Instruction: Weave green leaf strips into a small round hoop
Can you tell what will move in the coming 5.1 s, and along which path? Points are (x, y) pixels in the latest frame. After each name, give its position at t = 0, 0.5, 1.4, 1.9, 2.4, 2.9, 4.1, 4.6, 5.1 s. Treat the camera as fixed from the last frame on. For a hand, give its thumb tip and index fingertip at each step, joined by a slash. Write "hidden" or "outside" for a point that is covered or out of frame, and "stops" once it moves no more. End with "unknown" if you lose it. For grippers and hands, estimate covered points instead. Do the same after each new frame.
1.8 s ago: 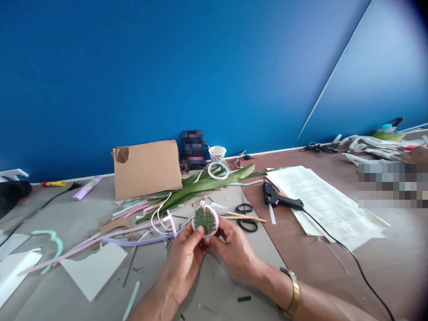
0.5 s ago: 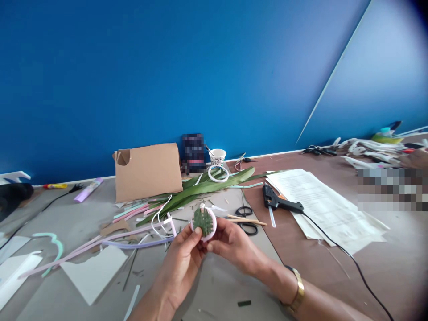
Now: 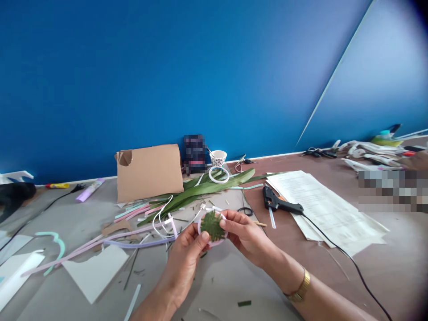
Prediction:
small pink hoop with woven green leaf strips: (213, 226) (213, 223) (215, 231) (218, 233) (216, 235) (218, 236) stops
left hand: (209, 231)/(211, 229) (205, 228)/(214, 226) (213, 231)/(210, 240) (214, 232)/(211, 243) (211, 234)/(208, 246) stops
right hand: (220, 222)/(216, 223) (222, 221)/(220, 222) (215, 231)/(213, 229) (220, 233)/(217, 230) (224, 234)/(217, 230) (225, 238)/(217, 235) (226, 225)/(223, 227) (227, 224)/(220, 218) (224, 226)/(220, 228)

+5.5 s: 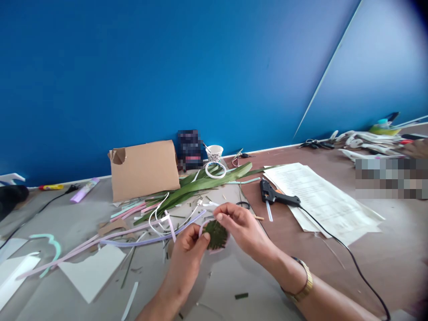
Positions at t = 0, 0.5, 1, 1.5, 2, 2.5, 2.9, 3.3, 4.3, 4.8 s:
small pink hoop with woven green leaf strips: (215, 235) (211, 230) (212, 231) (205, 223) (205, 223) (207, 224) stops
left hand: (210, 231)/(204, 245) (207, 227)/(205, 237) (206, 228)/(205, 238) (197, 222)/(200, 230) (199, 222)/(203, 223) (200, 225)/(202, 231) (206, 225)/(204, 235) (208, 226)/(204, 237) (205, 227)/(206, 224) (202, 226)/(207, 222)
right hand: (217, 216)/(215, 217) (218, 224)/(204, 217) (219, 227)/(203, 220) (226, 213)/(220, 201) (211, 224)/(209, 210) (215, 218)/(213, 209) (216, 216)/(213, 214) (214, 215)/(213, 215) (213, 223)/(210, 212) (214, 217)/(212, 200)

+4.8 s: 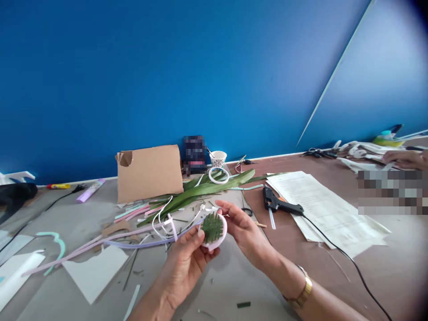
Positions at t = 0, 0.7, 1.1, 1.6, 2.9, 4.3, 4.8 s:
small pink hoop with woven green leaf strips: (213, 229) (214, 221) (211, 225) (211, 226) (210, 232) (212, 227) (212, 231)
left hand: (206, 230)/(210, 227) (194, 223)/(199, 220) (197, 227)/(194, 221) (208, 230)/(199, 219) (206, 227)/(201, 225) (198, 227)/(201, 220) (206, 229)/(207, 228)
right hand: (218, 221)/(216, 205) (218, 221)/(221, 224) (216, 225)/(218, 228) (216, 225)/(217, 228) (213, 231)/(215, 232) (218, 225)/(219, 230) (219, 221)/(217, 227)

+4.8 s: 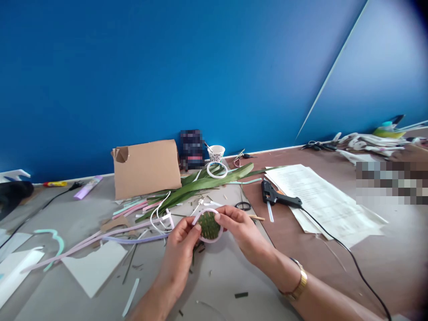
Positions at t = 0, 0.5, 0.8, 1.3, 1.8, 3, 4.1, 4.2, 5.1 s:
small pink hoop with woven green leaf strips: (209, 225) (209, 222) (200, 215) (210, 216) (209, 220) (189, 214) (161, 202) (160, 202) (150, 202)
left hand: (203, 223)/(204, 222) (202, 222)/(202, 221) (196, 218)/(194, 215) (192, 215)/(203, 218) (201, 223)/(208, 216) (179, 216)/(184, 195) (150, 200)/(159, 192) (150, 201)/(158, 192) (141, 203)/(149, 189)
right hand: (216, 215)/(214, 221) (220, 206)/(218, 224) (221, 208)/(213, 208) (217, 220)/(212, 218) (213, 225)/(206, 216) (221, 211)/(214, 209) (224, 206)/(227, 192) (227, 203)/(229, 191) (201, 209)/(195, 209)

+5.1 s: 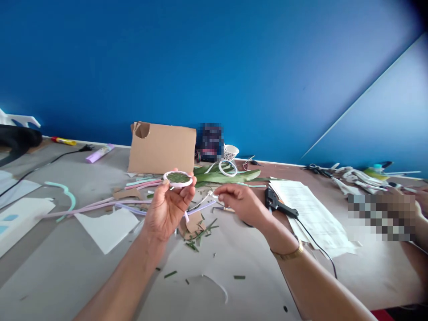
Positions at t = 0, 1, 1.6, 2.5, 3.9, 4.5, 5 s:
small pink hoop with woven green leaf strips: (178, 179) (185, 181) (184, 182) (198, 186) (208, 195) (206, 192) (208, 190)
thin wooden stick: (229, 210) (237, 211) (251, 186) (216, 199) (222, 190) stops
left hand: (172, 178)/(178, 168) (178, 179)/(184, 173) (177, 180)/(183, 173) (195, 190)/(191, 176) (208, 193)/(208, 192) (198, 185)/(205, 192) (207, 198)/(206, 198)
right hand: (220, 197)/(214, 196) (243, 212)/(238, 215) (252, 187)/(248, 186) (209, 187)/(209, 202) (215, 194)/(221, 203) (213, 194)/(215, 200) (215, 194)/(218, 200)

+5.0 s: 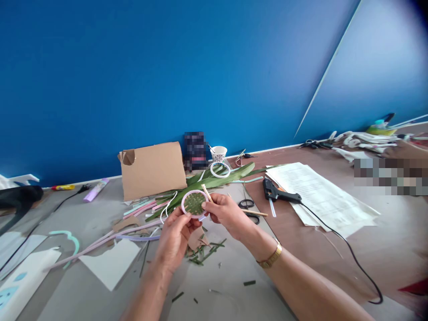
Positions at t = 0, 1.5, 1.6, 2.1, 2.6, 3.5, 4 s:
small pink hoop with woven green leaf strips: (195, 203) (195, 208) (193, 207) (184, 203) (192, 209) stops
left hand: (194, 212)/(194, 211) (194, 210)/(194, 204) (192, 210)/(190, 207) (182, 209)/(181, 211) (190, 214)/(189, 214) (190, 212)/(185, 214) (192, 213)/(188, 210)

